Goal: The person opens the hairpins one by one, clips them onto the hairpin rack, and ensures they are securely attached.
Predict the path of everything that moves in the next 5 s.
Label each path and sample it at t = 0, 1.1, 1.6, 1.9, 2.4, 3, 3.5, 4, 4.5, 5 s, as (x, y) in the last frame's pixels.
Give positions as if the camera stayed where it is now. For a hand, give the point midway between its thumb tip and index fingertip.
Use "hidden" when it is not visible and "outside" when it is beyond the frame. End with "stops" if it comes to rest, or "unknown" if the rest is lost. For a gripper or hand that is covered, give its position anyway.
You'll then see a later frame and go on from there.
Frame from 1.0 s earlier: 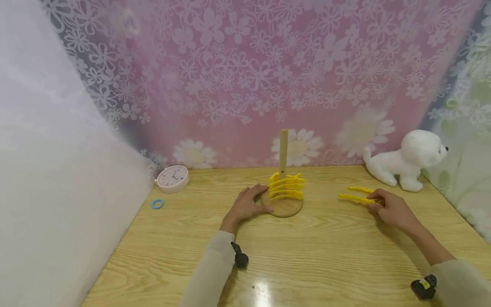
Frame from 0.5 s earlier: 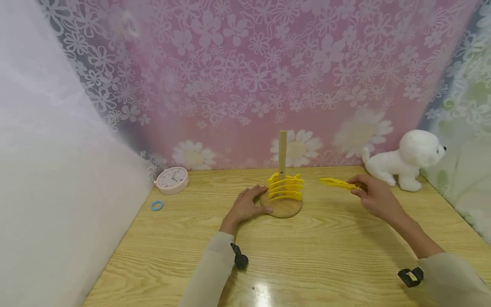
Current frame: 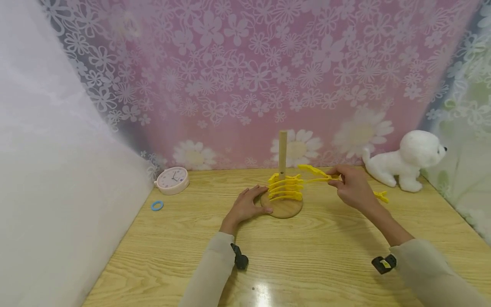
yellow hairpin: (318, 175) (287, 170) stops
yellow hairpin: (378, 195) (378, 195) (378, 195) (378, 195) (378, 195) (378, 195) (378, 195) (378, 195) (370, 191) (367, 191)
right hand: (332, 179) (297, 173) (298, 174) (298, 173) (303, 170) (349, 175) (378, 185) (383, 192) (384, 194) (379, 191)

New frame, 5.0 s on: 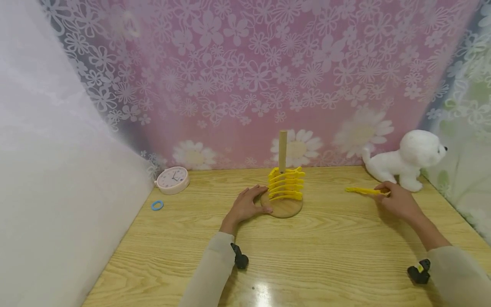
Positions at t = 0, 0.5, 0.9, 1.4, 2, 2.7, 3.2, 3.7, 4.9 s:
yellow hairpin: (367, 192) (346, 173) (325, 166) (310, 165) (293, 166) (289, 167) stops
right hand: (380, 191) (358, 174) (341, 165) (325, 164) (305, 167) (302, 168) (300, 167) (300, 169) (316, 177)

